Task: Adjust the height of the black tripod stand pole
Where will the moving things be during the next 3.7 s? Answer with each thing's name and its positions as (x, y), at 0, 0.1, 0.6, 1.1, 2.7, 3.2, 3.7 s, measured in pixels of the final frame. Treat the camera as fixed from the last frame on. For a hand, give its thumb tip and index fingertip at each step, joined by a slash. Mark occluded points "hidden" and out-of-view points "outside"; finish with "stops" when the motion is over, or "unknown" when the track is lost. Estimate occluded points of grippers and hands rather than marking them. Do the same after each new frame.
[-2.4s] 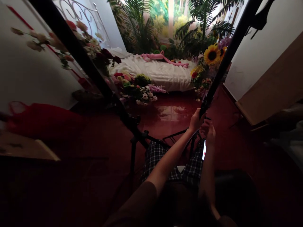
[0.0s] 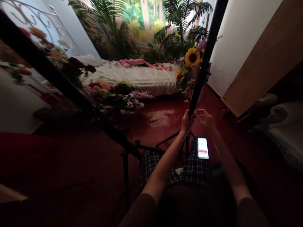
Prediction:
black tripod stand pole: (80, 101) (80, 101) (80, 101) (80, 101) (72, 88) (67, 80) (73, 85)
black tripod stand pole: (200, 82) (200, 84) (199, 85) (200, 84) (174, 114) stops
left hand: (193, 113)/(192, 112) (193, 113)/(191, 112) (193, 114)/(191, 112) (193, 114)/(191, 112) (108, 122)/(111, 121) (113, 122)/(115, 124) (112, 125)/(115, 124)

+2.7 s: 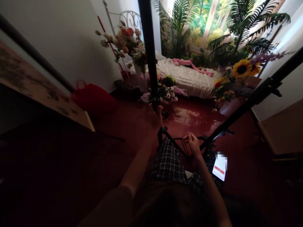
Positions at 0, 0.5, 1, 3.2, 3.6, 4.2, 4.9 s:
black tripod stand pole: (153, 74) (154, 69) (155, 72) (153, 73) (151, 74) (152, 70) (157, 90)
left hand: (158, 105)/(158, 105) (160, 106)/(160, 108) (159, 108)/(160, 109) (155, 78)/(157, 77) (156, 78)/(159, 78) (159, 86)/(155, 81) (209, 128)/(208, 116)
right hand: (188, 132)/(185, 139) (169, 114)/(164, 123) (168, 112)/(164, 115) (165, 116)/(166, 117) (167, 110)/(166, 123) unknown

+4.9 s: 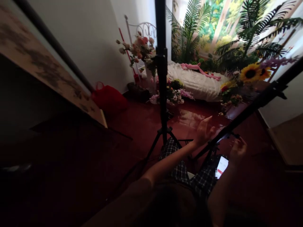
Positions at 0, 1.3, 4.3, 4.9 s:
black tripod stand pole: (249, 110) (251, 104) (262, 98) (260, 100)
left hand: (213, 128)/(213, 117) (234, 126)/(230, 126) stops

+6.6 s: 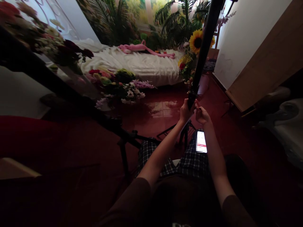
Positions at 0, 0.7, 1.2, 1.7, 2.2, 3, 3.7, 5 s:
black tripod stand pole: (73, 98) (73, 98) (42, 85) (9, 72) outside (4, 77) (15, 78) (11, 73)
black tripod stand pole: (199, 71) (139, 116) stops
left hand: (194, 103)/(191, 102) (147, 143)/(147, 141) unknown
right hand: (197, 108)/(195, 101) (183, 122)/(182, 119) (155, 119)/(151, 117) (123, 116)/(106, 124) (119, 118)/(113, 120) (119, 118)/(115, 120) (115, 121)/(112, 121) (79, 114)/(65, 99)

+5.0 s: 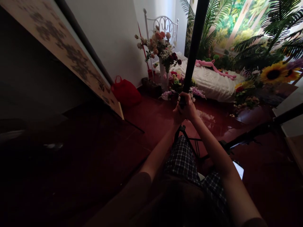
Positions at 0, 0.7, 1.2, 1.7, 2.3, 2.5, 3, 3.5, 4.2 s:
black tripod stand pole: (188, 79) (186, 82) (186, 86) (185, 87) (186, 87) (186, 85) (190, 90) stops
black tripod stand pole: (258, 130) (258, 130) (258, 130) (258, 130) (258, 130) (258, 130) (258, 130) outside outside
right hand: (179, 102)/(179, 93) (178, 105)/(179, 94) (187, 115)/(186, 106) (190, 112)/(189, 111) (188, 114)/(188, 119) (190, 114)/(188, 120) (254, 130)/(246, 130) (265, 142)/(258, 143) (262, 141)/(256, 145)

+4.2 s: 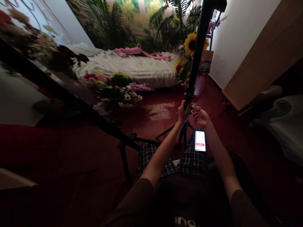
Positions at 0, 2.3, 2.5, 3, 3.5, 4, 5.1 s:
left hand: (191, 103)/(189, 105) (191, 104)/(190, 105) (191, 105)/(190, 105) (191, 105)/(189, 105) (190, 104)/(189, 105) (190, 105)/(189, 106) (186, 111)/(185, 107)

